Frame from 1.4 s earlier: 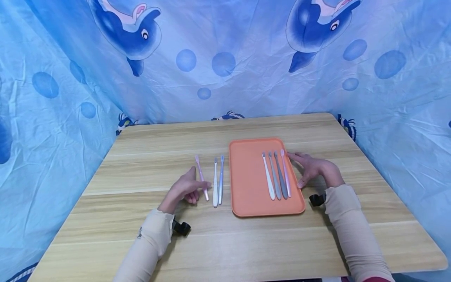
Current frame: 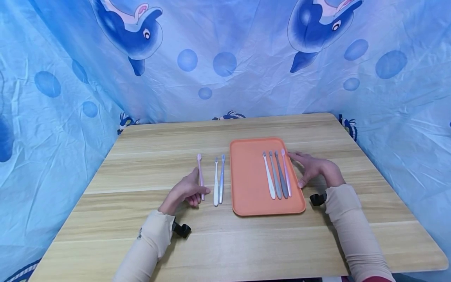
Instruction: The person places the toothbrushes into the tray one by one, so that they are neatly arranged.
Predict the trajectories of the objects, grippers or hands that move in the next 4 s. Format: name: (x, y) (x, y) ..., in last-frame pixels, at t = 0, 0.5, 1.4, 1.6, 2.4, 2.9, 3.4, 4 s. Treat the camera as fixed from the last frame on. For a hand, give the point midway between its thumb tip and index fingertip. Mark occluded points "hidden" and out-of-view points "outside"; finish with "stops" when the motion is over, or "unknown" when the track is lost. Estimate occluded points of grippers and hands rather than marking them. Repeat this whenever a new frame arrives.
pink toothbrush: (201, 177) (200, 177) (202, 173) (202, 173) (211, 166) (218, 164) (231, 164) (243, 165)
left hand: (199, 180) (199, 182) (198, 176) (199, 174) (208, 169) (216, 166) (230, 165) (242, 168)

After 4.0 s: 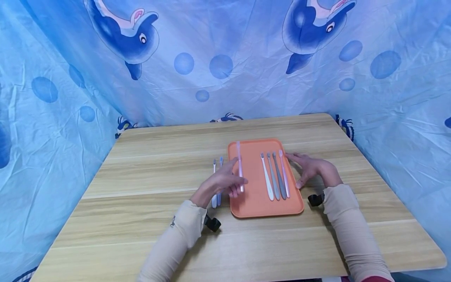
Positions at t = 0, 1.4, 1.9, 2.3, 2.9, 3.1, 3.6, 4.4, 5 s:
pink toothbrush: (240, 167) (259, 172) stops
left hand: (239, 170) (258, 175) (263, 183) (263, 182) (260, 179) (260, 179) (261, 181) (246, 169) (219, 170)

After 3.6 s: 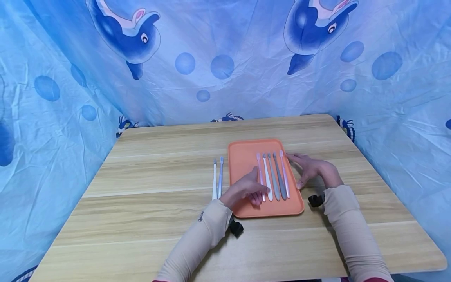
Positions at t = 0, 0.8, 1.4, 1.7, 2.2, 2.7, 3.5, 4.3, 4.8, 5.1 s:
white toothbrush: (215, 183) (215, 183) (215, 183) (215, 183) (215, 183) (215, 183) (213, 183) (203, 184) stops
left hand: (261, 181) (247, 169) (220, 171) (212, 174) (208, 180) (208, 181) (206, 182) (201, 182) stops

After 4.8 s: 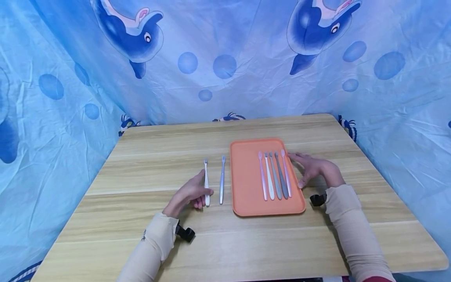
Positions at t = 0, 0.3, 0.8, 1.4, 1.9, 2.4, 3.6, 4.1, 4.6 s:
white toothbrush: (206, 183) (207, 182) (207, 180) (210, 175) (216, 171) (228, 168) (253, 170) (256, 172) (255, 175)
left hand: (204, 182) (204, 182) (204, 179) (208, 173) (213, 169) (225, 166) (251, 168) (255, 170) (253, 174)

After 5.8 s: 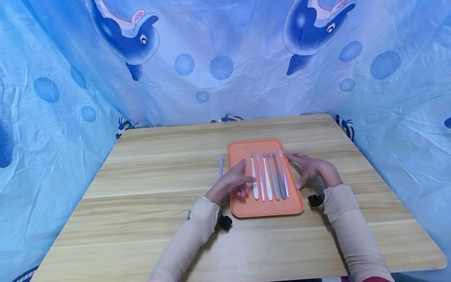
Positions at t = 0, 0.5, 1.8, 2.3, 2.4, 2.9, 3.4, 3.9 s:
left hand: (246, 170) (232, 168) (212, 175) (213, 179) (213, 180) (212, 180) stops

